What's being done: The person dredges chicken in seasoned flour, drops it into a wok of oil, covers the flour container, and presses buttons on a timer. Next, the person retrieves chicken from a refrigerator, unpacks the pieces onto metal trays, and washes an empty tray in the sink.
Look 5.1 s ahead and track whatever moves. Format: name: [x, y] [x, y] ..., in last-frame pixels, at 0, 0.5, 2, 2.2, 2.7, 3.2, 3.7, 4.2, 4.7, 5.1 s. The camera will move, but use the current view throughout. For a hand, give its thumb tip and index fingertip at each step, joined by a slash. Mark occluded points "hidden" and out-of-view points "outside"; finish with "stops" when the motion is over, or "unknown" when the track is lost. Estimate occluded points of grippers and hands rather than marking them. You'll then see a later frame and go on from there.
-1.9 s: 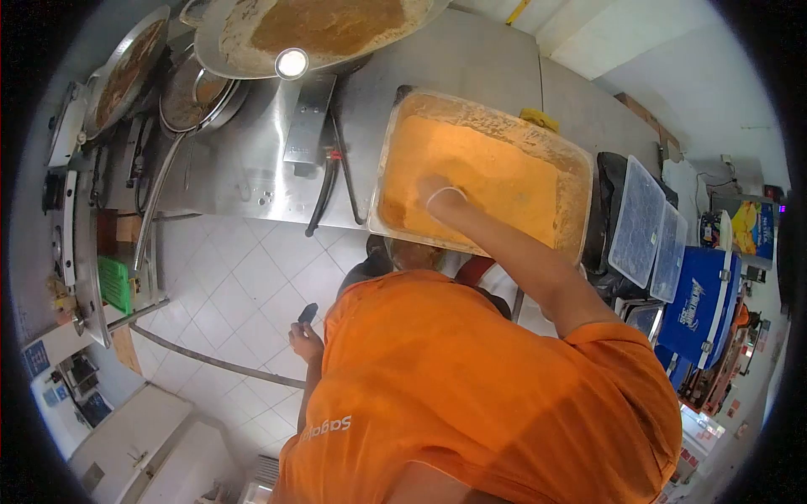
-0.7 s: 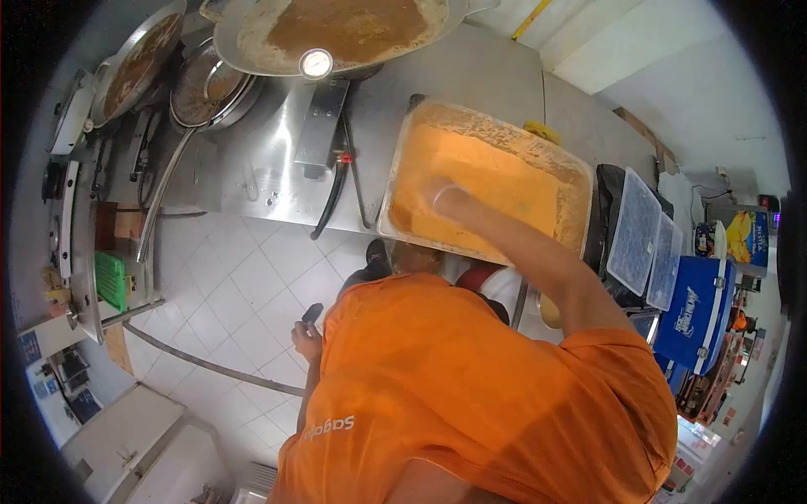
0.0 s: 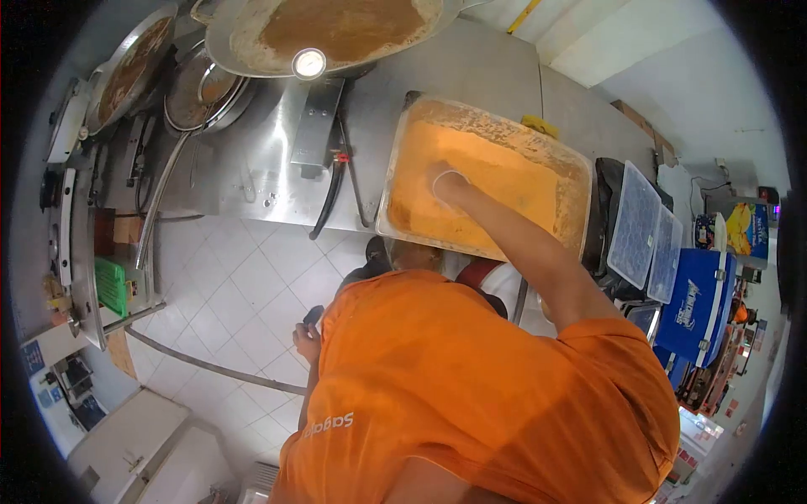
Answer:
black phone: [313, 316] [308, 304] [313, 318] [313, 314] [312, 307] [304, 302] [304, 304] [277, 262] [474, 181] [549, 197]
breaded chicken piece: hidden hidden hidden [439, 188] [452, 194] [461, 171] [401, 20] [326, 22] hidden hidden
left hand: [310, 325]/[307, 329] [305, 313]/[303, 316] [312, 329]/[309, 333] [310, 324]/[307, 327] [307, 318]/[306, 320] [301, 313]/[298, 315] [304, 311]/[301, 313] [286, 277]/[288, 274] [492, 214]/[486, 206] [549, 218]/[552, 213]
right hand: [433, 183]/[433, 182] [440, 192]/[439, 189] [444, 197]/[443, 197] [447, 184]/[448, 186] [450, 210]/[451, 198] [458, 173]/[457, 166] [425, 14]/outside [380, 4]/outside [499, 174]/[493, 173] [527, 168]/[516, 167]

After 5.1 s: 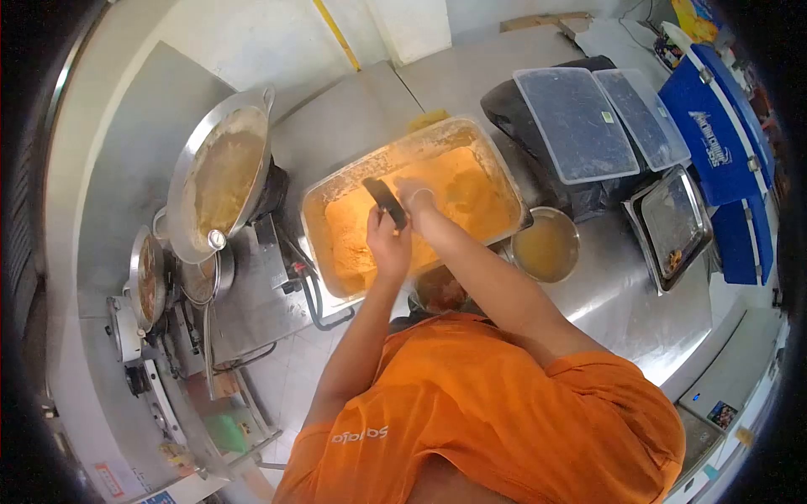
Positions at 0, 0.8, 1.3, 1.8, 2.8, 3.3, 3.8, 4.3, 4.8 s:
black phone: [386, 202] [317, 199] [324, 389] [340, 454] [312, 381] [341, 205] [387, 91] [394, 73] [384, 74]
plastic tub of seasoned flour: [410, 208] [410, 208] [410, 208] [410, 208] [388, 141] [423, 91] [451, 63] [467, 55] [476, 57]
clear plastic lid: [576, 123] [576, 123] [576, 123] [576, 123] [576, 123] [576, 123] [576, 123] [583, 126] [449, 56]
left hand: [407, 215]/[400, 211] [327, 215]/[323, 216] [342, 392]/[336, 391] [351, 459]/[342, 459] [323, 391]/[318, 391] [351, 219]/[347, 209] [403, 86]/[404, 90] [408, 68]/[410, 74] [389, 67]/[396, 70]
right hand: [397, 180]/[390, 187] [411, 243]/[407, 234] [447, 341]/[454, 342] [428, 309]/[436, 304] [398, 173]/[403, 166] [433, 112]/[436, 107] [541, 111]/[551, 113] [605, 175]/[603, 177] [462, 82]/[463, 84]

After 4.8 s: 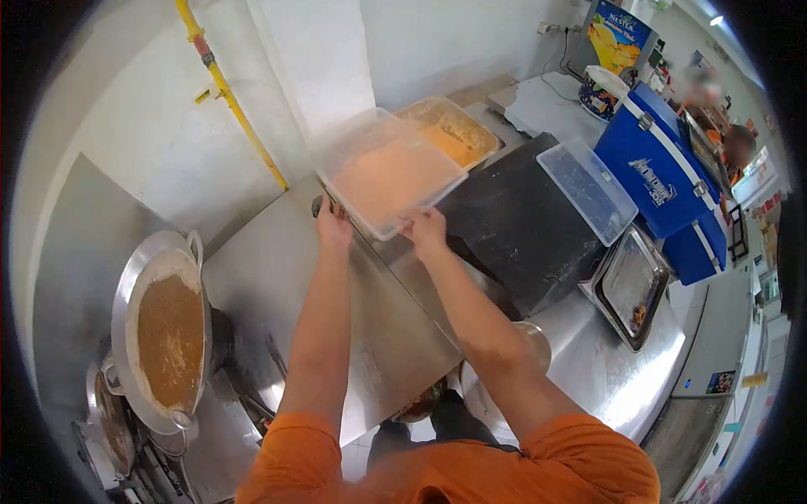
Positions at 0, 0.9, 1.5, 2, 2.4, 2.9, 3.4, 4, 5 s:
black phone: [319, 205] [314, 210] [374, 366] [406, 323] [452, 268] [472, 233] [508, 258] [369, 154] [306, 118]
clear plastic lid: [588, 189] [590, 186] [589, 180] [445, 128] [442, 139] [442, 139] [442, 139] hidden hidden
black plastic-wrapped cover: [523, 227] [523, 227] [523, 227] [523, 227] [523, 227] [518, 232] [534, 234] [457, 175] [402, 149]
left hand: [324, 197]/[332, 197] [337, 213]/[332, 217] [392, 382]/[391, 375] [407, 332]/[412, 334] [446, 275]/[457, 271] [486, 231]/[480, 242] [517, 252]/[512, 254] [365, 145]/[372, 143] [319, 114]/[311, 124]
right hand: [409, 211]/[410, 212] [623, 228]/[632, 232] [631, 201]/[639, 206] [490, 142]/[488, 145] [518, 145]/[525, 145] [589, 182]/[596, 179] [596, 168]/[600, 167] [534, 93]/[544, 93] [395, 62]/[395, 58]

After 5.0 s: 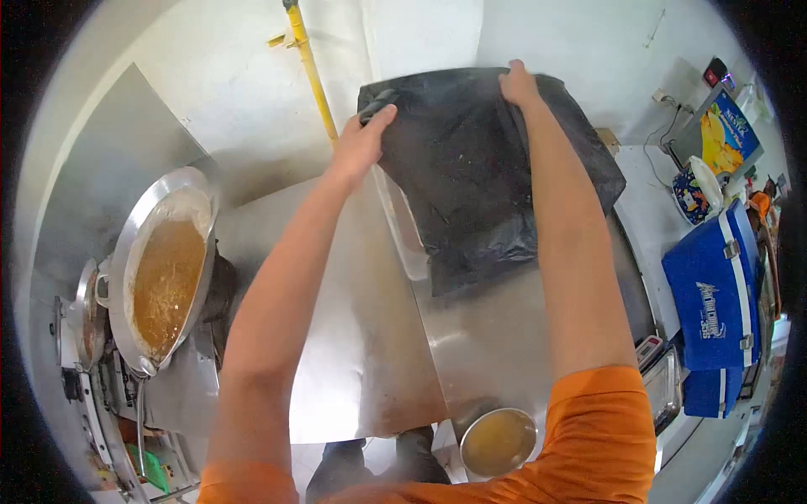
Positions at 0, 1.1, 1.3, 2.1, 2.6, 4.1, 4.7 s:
black phone: [376, 107] [329, 454] [276, 496] outside outside hidden hidden
black plastic-wrapped cover: [479, 176] [486, 209] [486, 209] [486, 209] [486, 209] hidden hidden
small steel bowl: [499, 444] [496, 439] [491, 452] outside outside hidden hidden
left hand: [392, 109]/[382, 116] [324, 462]/[329, 454] outside/[283, 500] outside outside unknown
right hand: [505, 76]/[506, 70] [496, 478]/[498, 476] [474, 478]/[478, 464] outside outside unknown

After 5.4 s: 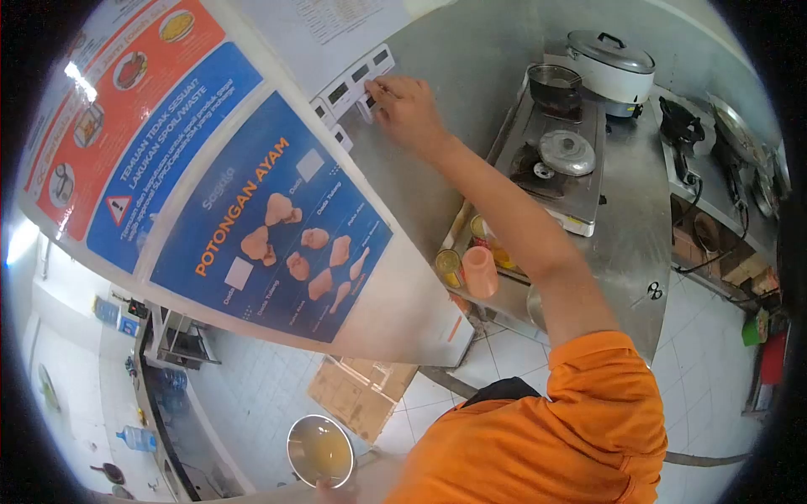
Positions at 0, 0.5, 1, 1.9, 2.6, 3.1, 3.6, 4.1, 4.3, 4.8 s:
black phone: hidden hidden hidden [335, 442] [335, 445] [276, 408] [244, 384] [205, 370] [195, 366] [176, 357]
small steel bowl: [320, 452] [314, 445] [313, 441] [303, 418] [303, 424] [288, 404] [228, 349] [189, 302] [180, 293] [168, 259]
left hand: [351, 484]/[341, 478] [345, 477]/[333, 474] [319, 468]/[325, 462] [310, 447]/[321, 437] [308, 448]/[323, 439] [294, 427]/[302, 423] [233, 380]/[248, 381] [246, 432]/[249, 433] [239, 418]/[244, 420] [175, 357]/[179, 358]
right hand: [383, 111]/[370, 85] [383, 113]/[371, 89] [385, 117]/[366, 92] [382, 111]/[369, 95] [388, 318]/[387, 315] [290, 398]/[297, 379] [232, 352]/[235, 338] [191, 302]/[194, 293] [182, 293]/[184, 286] [170, 256]/[164, 250]

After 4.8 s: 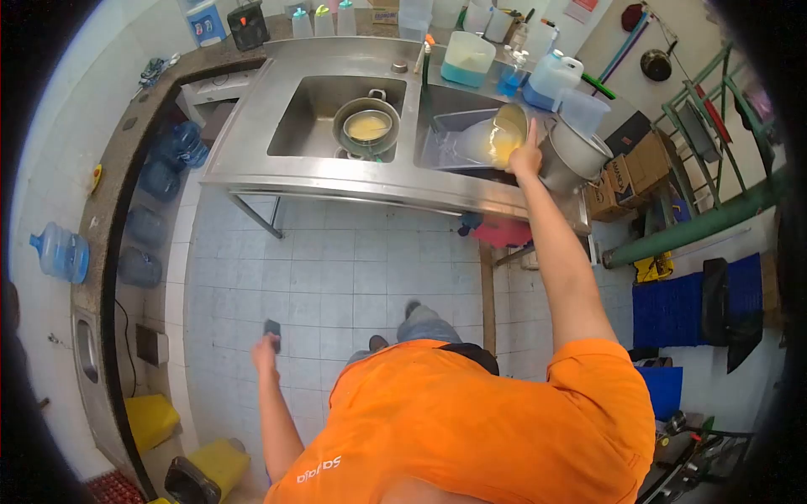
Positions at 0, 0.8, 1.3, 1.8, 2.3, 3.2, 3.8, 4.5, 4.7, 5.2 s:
black phone: [272, 334] [291, 351] [292, 316] [288, 300] [347, 454] outside outside outside outside hidden
small steel bowl: [508, 136] [451, 142] [452, 147] [456, 149] hidden hidden hidden hidden hidden hidden
left hand: [270, 335]/[277, 341] [296, 342]/[303, 347] [288, 310]/[293, 318] [292, 309]/[286, 307] [363, 453]/[351, 462] outside outside outside outside outside
right hand: [523, 147]/[533, 118] [468, 150]/[472, 143] [435, 151]/[433, 151] [455, 145]/[451, 149] [274, 158]/[262, 168] outside outside outside outside outside

